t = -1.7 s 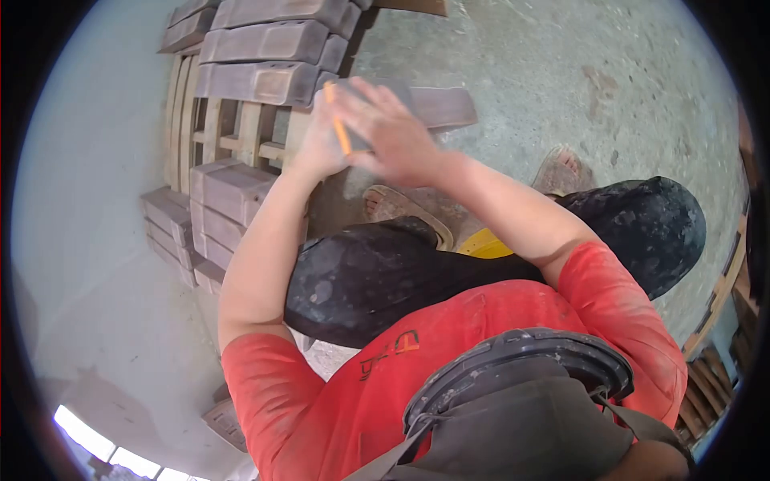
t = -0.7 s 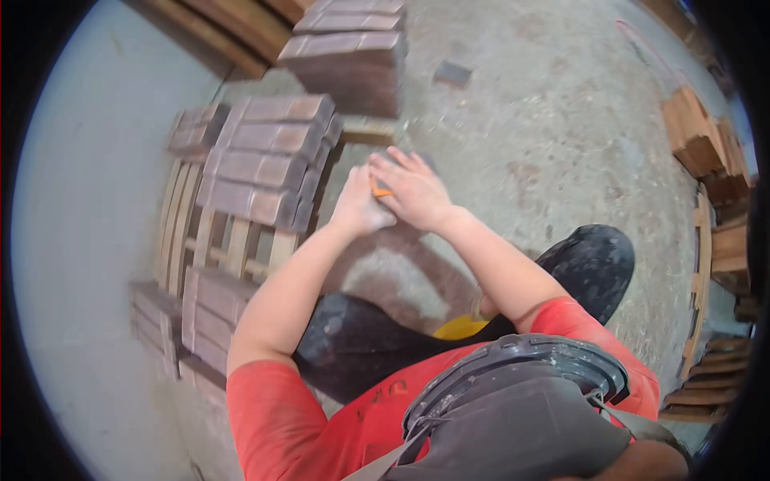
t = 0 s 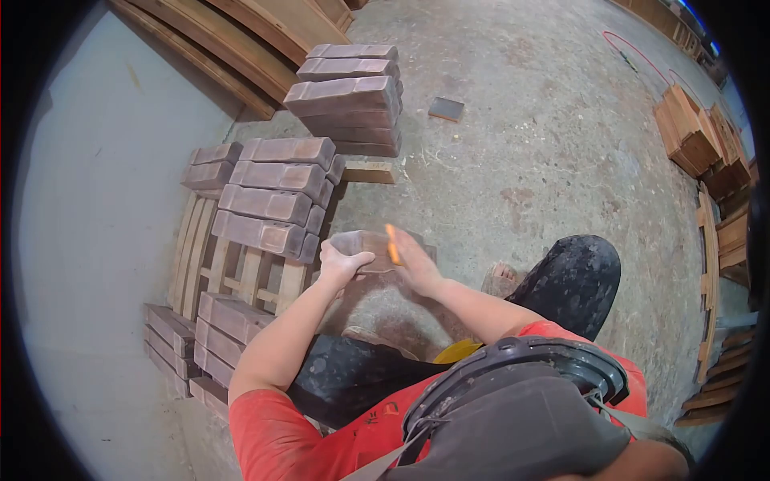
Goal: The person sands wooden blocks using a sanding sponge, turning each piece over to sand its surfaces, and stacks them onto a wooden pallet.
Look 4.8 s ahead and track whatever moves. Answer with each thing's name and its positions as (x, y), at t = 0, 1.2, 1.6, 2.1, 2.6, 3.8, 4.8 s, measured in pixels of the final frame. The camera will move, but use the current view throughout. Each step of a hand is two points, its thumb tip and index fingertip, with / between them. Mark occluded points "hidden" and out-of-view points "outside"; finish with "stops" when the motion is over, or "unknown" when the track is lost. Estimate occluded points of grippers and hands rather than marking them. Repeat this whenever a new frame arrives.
orange and gray sanding sponge: (399, 245) (408, 243) (377, 251) (430, 249) (378, 243) (427, 249) hidden
curved brown wooden block: (373, 250) (376, 254) (382, 251) (378, 253) (365, 254) (374, 250) (419, 230)
left hand: (374, 257)/(341, 243) (364, 272)/(345, 228) (365, 263)/(351, 226) (356, 271)/(344, 228) (358, 266)/(334, 236) (357, 271)/(337, 226) (395, 297)/(381, 256)
right hand: (392, 268)/(391, 236) (392, 251)/(402, 230) (370, 278)/(366, 244) (416, 256)/(431, 236) (371, 252)/(373, 228) (415, 272)/(416, 243) (425, 215)/(412, 218)

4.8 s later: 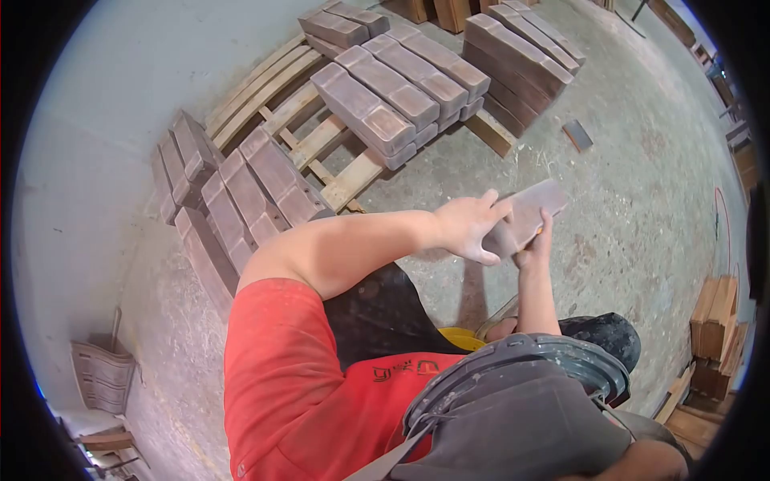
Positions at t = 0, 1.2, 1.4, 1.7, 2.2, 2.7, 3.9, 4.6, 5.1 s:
orange and gray sanding sponge: hidden (457, 14) (523, 91) (484, 171) (485, 170) (486, 174) (485, 254) (507, 253) (518, 180)
curved brown wooden block: (525, 216) (442, 49) stops
curved brown wooden block: (333, 30) (333, 30) (333, 30) (333, 30) (340, 32) (331, 38) (509, 235) (512, 209) (500, 186)
left hand: (490, 261)/(503, 216) (429, 215)/(445, 186) (447, 141)/(443, 110) (360, 56)/(345, 50) (357, 36)/(351, 27) (350, 32)/(335, 42) (517, 241)/(519, 211) (502, 214)/(528, 169) (510, 210)/(516, 184)
right hand: (542, 209)/(523, 202) (451, 21)/(463, 14) (514, 100)/(521, 93) (476, 177)/(482, 157) (473, 179)/(482, 158) (474, 182)/(483, 162) (522, 240)/(499, 227) (517, 242)/(513, 241) (506, 193)/(524, 169)

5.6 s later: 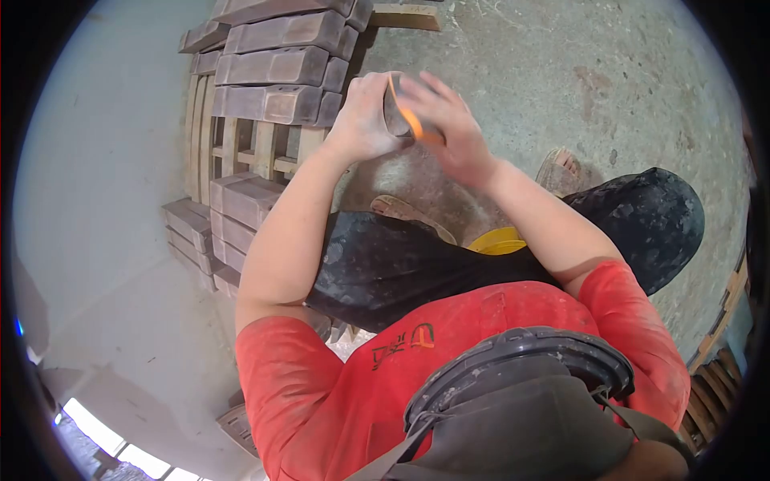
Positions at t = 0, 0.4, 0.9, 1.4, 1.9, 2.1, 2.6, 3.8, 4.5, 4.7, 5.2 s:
orange and gray sanding sponge: (416, 113) (375, 112) (406, 107) (448, 108) (454, 106) (390, 113) (472, 122) (463, 118) (401, 136) (373, 117) (418, 119)
curved brown wooden block: (397, 111) (423, 112) (394, 118) (398, 113) (400, 127) (413, 113) (404, 121) (422, 101) (397, 120) (405, 115) (397, 83)
left hand: (409, 127)/(394, 73) (387, 149)/(379, 93) (375, 156)/(352, 101) (378, 143)/(362, 88) (381, 136)/(334, 111) (376, 128)/(329, 101) (393, 151)/(357, 89) (407, 109)/(358, 55) (378, 155)/(341, 104) (382, 148)/(351, 99) (393, 107)/(376, 67)
right hand: (417, 133)/(402, 100) (385, 126)/(386, 83) (395, 117)/(393, 96) (424, 122)/(429, 95) (428, 124)/(431, 96) (373, 135)/(381, 101) (460, 115)/(473, 118) (438, 137)/(442, 95) (394, 165)/(387, 122) (369, 150)/(363, 105) (391, 159)/(384, 118)

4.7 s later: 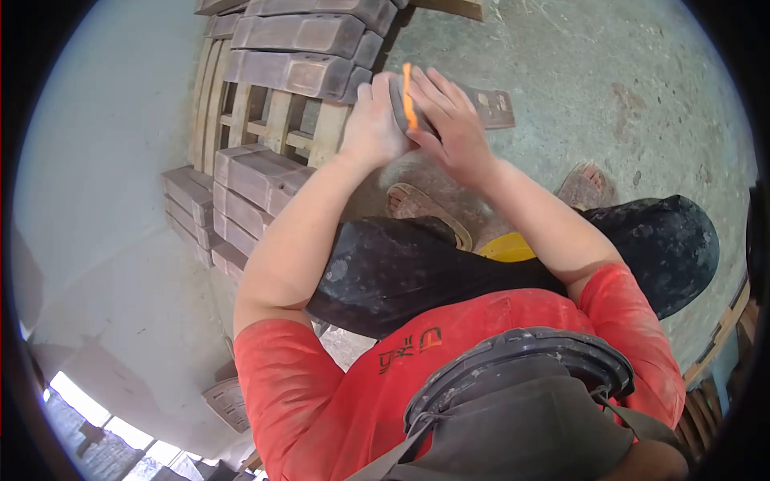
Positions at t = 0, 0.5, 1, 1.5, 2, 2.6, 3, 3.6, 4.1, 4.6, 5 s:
orange and gray sanding sponge: (421, 101) (475, 113) (478, 117) (453, 107) (456, 104) (457, 91) (450, 121) (482, 104) (432, 115) (455, 112) (439, 103)
curved brown wooden block: (457, 106) (453, 69) (453, 99) (472, 107) (463, 111) (460, 108) (465, 106) (455, 109) (462, 111) (461, 110) (468, 106)
left hand: (420, 136)/(395, 77) (441, 94)/(427, 47) (424, 127)/(399, 62) (447, 136)/(417, 80) (436, 138)/(407, 87) (446, 136)/(414, 82) (437, 130)/(404, 78) (431, 140)/(402, 89) (423, 143)/(402, 94) (429, 143)/(403, 97) (436, 139)/(406, 89)
right hand: (411, 137)/(413, 86) (437, 152)/(439, 105) (463, 145)/(468, 98) (450, 125)/(446, 99) (448, 121)/(440, 100) (448, 114)/(444, 88) (446, 143)/(442, 115) (473, 120)/(469, 103) (432, 135)/(424, 102) (451, 132)/(447, 102) (448, 121)/(446, 90)

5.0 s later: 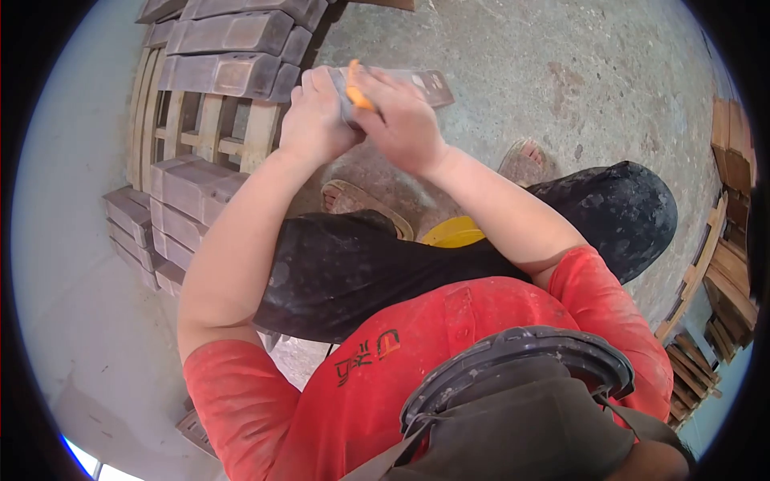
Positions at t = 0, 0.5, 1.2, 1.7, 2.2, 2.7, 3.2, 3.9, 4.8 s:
orange and gray sanding sponge: (363, 89) (422, 91) (423, 82) (414, 86) (421, 82) (364, 95) (389, 77) (374, 87) (426, 78)
curved brown wooden block: (395, 90) (378, 96) (374, 99) (372, 99) (381, 93) (395, 90) (379, 93) (386, 89) (378, 95)
left hand: (362, 126)/(330, 78) (347, 133)/(319, 81) (341, 140)/(315, 87) (344, 135)/(319, 82) (353, 123)/(327, 71) (354, 127)/(329, 77) (359, 121)/(331, 73) (358, 127)/(327, 75) (352, 128)/(327, 76)
right hand: (373, 106)/(370, 75) (416, 102)/(418, 83) (411, 99)/(412, 84) (408, 97)/(414, 74) (411, 89)/(410, 78) (372, 110)/(365, 83) (381, 92)/(380, 70) (373, 111)/(371, 82) (417, 87)/(422, 76)

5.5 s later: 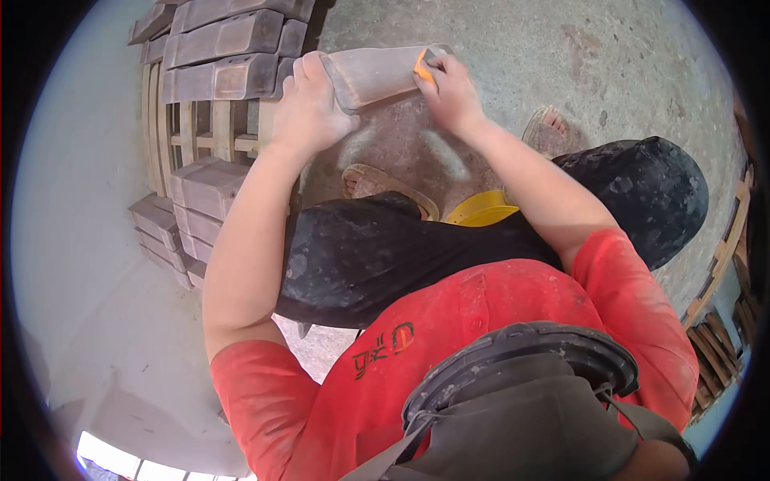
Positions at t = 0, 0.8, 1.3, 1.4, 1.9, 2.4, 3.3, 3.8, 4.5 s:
orange and gray sanding sponge: (427, 66) (441, 68) (434, 54) (448, 55) (406, 46) (462, 57) (422, 62) (434, 57) (437, 67)
left hand: (352, 119)/(321, 63) (364, 110)/(326, 56) (360, 108)/(332, 59) (368, 102)/(338, 53) (359, 98)/(326, 50) (354, 104)/(319, 48) (358, 105)/(329, 34) (354, 105)/(325, 40) (349, 100)/(322, 44)
right hand: (416, 80)/(420, 67) (433, 72)/(444, 65) (423, 64)/(433, 51) (432, 51)/(450, 48) (388, 57)/(403, 30) (449, 56)/(449, 56) (406, 81)/(416, 64) (407, 64)/(425, 46) (441, 89)/(441, 56)

